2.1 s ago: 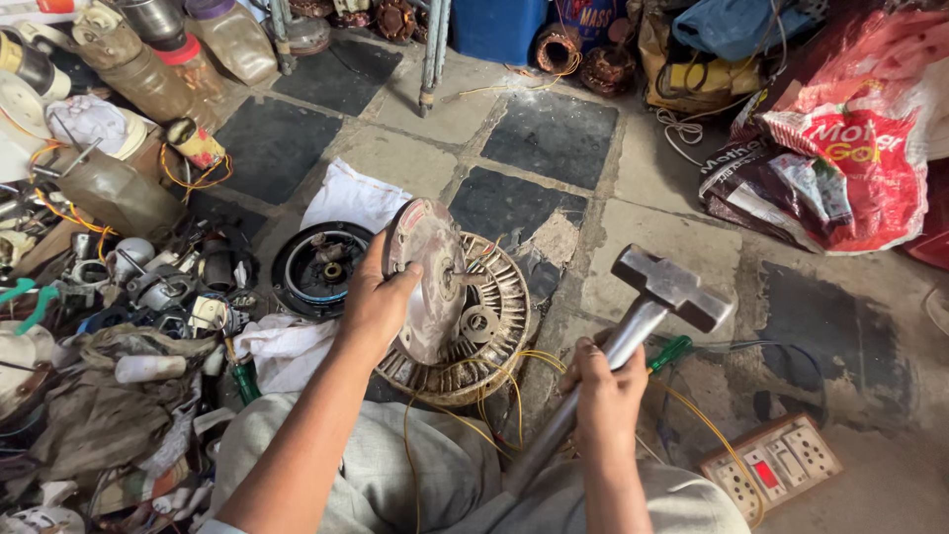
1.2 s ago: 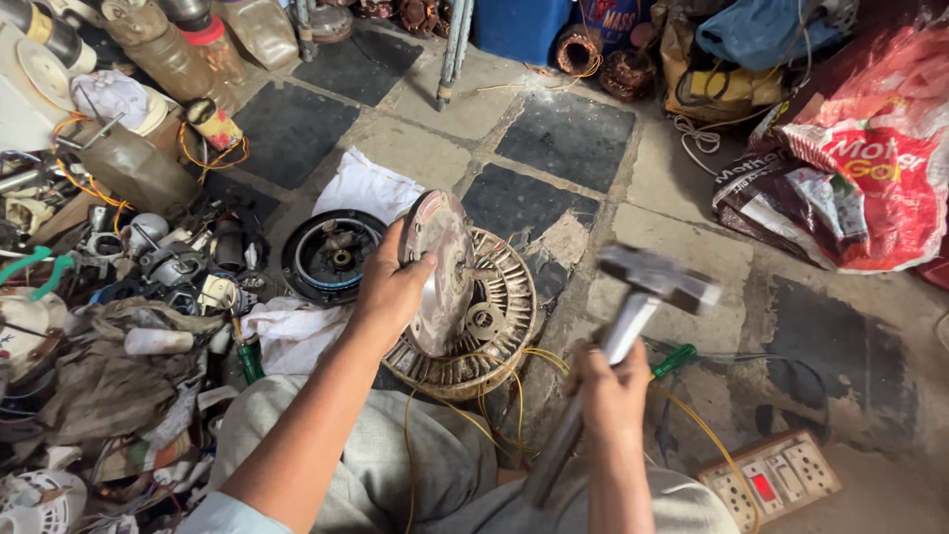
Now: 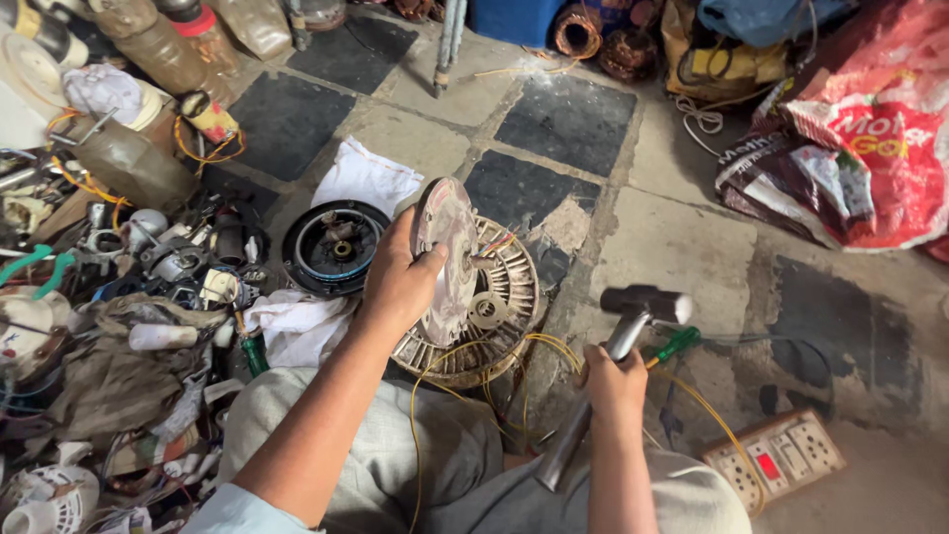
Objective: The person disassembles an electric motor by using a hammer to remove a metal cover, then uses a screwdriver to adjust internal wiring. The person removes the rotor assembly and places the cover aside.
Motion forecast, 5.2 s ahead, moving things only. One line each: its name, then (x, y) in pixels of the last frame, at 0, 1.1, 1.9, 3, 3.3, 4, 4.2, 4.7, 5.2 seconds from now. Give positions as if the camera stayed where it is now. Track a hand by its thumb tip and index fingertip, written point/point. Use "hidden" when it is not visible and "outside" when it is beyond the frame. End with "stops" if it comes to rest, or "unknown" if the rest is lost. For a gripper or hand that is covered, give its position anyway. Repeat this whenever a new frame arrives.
steel hammer: (611, 360) (529, 394) stops
round metal motor cover with shaft and wires: (446, 263) (500, 280) (529, 287) (449, 262) (452, 258) (434, 281) (430, 279) (436, 275) (475, 252)
small metal ring collar: (486, 309) (486, 309) (486, 309) (486, 309) hidden hidden hidden (524, 319) hidden
left hand: (442, 248)/(422, 205) (492, 318)/(503, 264) (511, 324)/(513, 283) (400, 246)/(409, 222) (383, 240)/(412, 234) (372, 256)/(396, 252) (366, 255)/(386, 250) (374, 254)/(390, 247) (415, 261)/(433, 261)
right hand: (589, 342)/(598, 343) (579, 321)/(546, 319) (545, 317)/(533, 323) (489, 210)/(502, 213) (495, 223)/(487, 222) (476, 215)/(469, 221) (490, 284)/(509, 257) (503, 322)/(534, 296) (338, 245)/(320, 209)

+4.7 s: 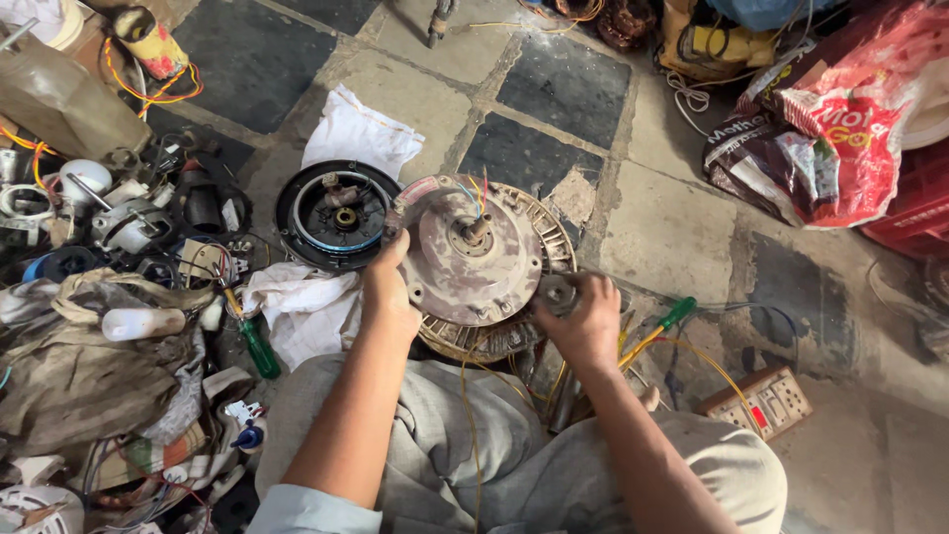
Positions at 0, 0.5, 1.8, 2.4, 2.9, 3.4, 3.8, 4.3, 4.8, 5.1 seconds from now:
round metal motor cover with shaft and wires: (467, 249) (502, 225) (483, 249) (482, 250) (524, 250) (526, 254) (522, 254) (519, 251) (501, 254) (509, 282)
small metal ring collar: (556, 294) hidden (356, 228) stops
left hand: (403, 225)/(411, 217) (437, 233)/(450, 232) (434, 227)/(438, 220) (443, 233)/(445, 221) (499, 280)/(497, 237) (498, 283)/(497, 244) (497, 281)/(496, 244) (493, 279)/(494, 240) (462, 257)/(466, 224) (462, 253)/(471, 229)
right hand: (538, 298)/(569, 271) (376, 216)/(357, 174) (498, 243)/(517, 242) (511, 213)/(518, 204) (541, 294)/(545, 275) (536, 297)/(552, 283) (526, 294)/(540, 284) (526, 289)/(533, 279) (587, 241)/(605, 214) (587, 250)/(542, 245)

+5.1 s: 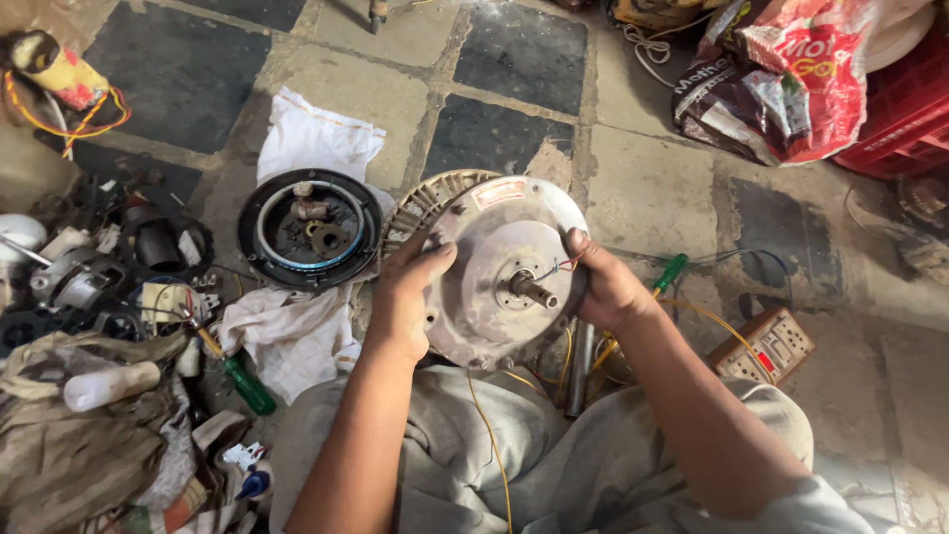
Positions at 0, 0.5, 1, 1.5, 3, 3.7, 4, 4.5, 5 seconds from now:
round metal motor cover with shaft and wires: (501, 273) (531, 254) (514, 261) (502, 256) (383, 317) (399, 286) (438, 268) (515, 242) (519, 253)
left hand: (447, 252)/(453, 223) (459, 228)/(459, 238) (452, 220)/(449, 223) (444, 210)/(422, 224) (329, 334)/(350, 291) (322, 302)/(353, 269) (348, 274)/(375, 248) (461, 193)/(458, 184) (466, 199)/(467, 196)
right hand: (577, 227)/(529, 228) (606, 258)/(572, 247) (571, 279)/(547, 278) (548, 276)/(534, 275) (548, 267)/(562, 243) (550, 230)/(543, 226) (542, 355)/(548, 309) (584, 265)/(566, 261) (587, 288)/(573, 281)

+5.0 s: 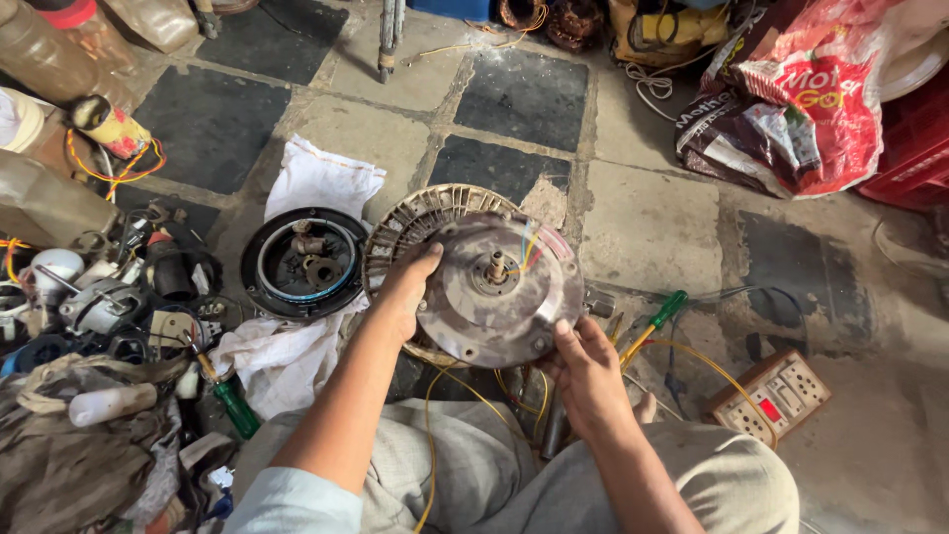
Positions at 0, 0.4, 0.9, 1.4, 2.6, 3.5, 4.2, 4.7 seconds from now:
left hand: (443, 236)/(450, 232) (434, 241)/(424, 235) (468, 278)/(476, 251) (480, 273)/(478, 248) (483, 249)/(476, 212) (485, 252)/(481, 246) (490, 266)/(485, 244) (487, 271)/(491, 244)
right hand: (564, 324)/(552, 317) (561, 328)/(551, 318) (577, 329)/(581, 309) (507, 261)/(546, 208) (500, 263)/(499, 242) (502, 269)/(502, 246) (521, 275)/(513, 253) (515, 272)/(516, 255)

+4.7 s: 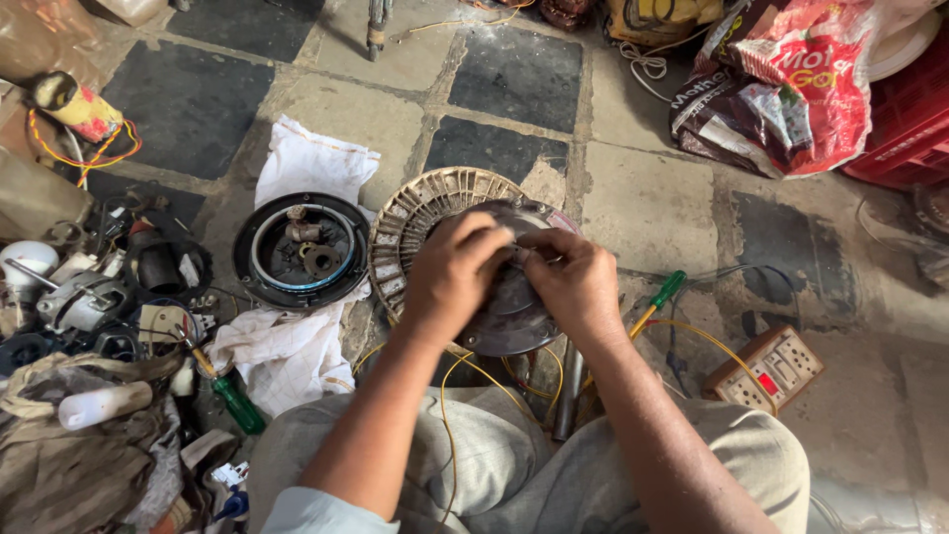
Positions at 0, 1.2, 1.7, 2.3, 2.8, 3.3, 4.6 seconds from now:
right hand: (526, 255)/(527, 239) (525, 267)/(533, 263) (524, 267)/(533, 264) (529, 268)/(531, 253) (530, 255)/(534, 250) (528, 269)/(540, 251) (519, 255)/(538, 244)

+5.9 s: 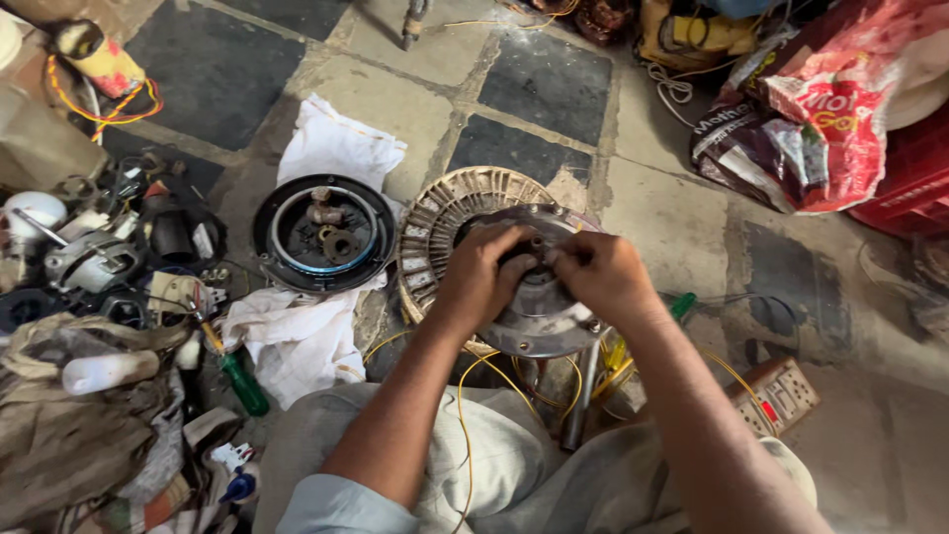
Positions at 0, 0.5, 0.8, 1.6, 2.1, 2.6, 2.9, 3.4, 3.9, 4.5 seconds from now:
small yellow screwdriver: hidden hidden hidden hidden hidden hidden (614, 350) (614, 350) (622, 336) (656, 317)
left hand: (530, 258)/(531, 230) (533, 261)/(534, 231) (540, 262)/(538, 233) (541, 256)/(538, 235) (536, 254)/(536, 228) (537, 256)/(533, 235) (541, 258)/(537, 235) (543, 270)/(527, 248) (544, 277)/(552, 239) (543, 287)/(551, 256)
right hand: (551, 259)/(556, 248) (557, 264)/(566, 262) (557, 257)/(563, 251) (555, 252)/(559, 245) (547, 253)/(550, 251) (559, 272)/(566, 249) (559, 272)/(559, 252) (675, 281)/(683, 276) (592, 348)/(621, 348) (673, 306)/(687, 306)

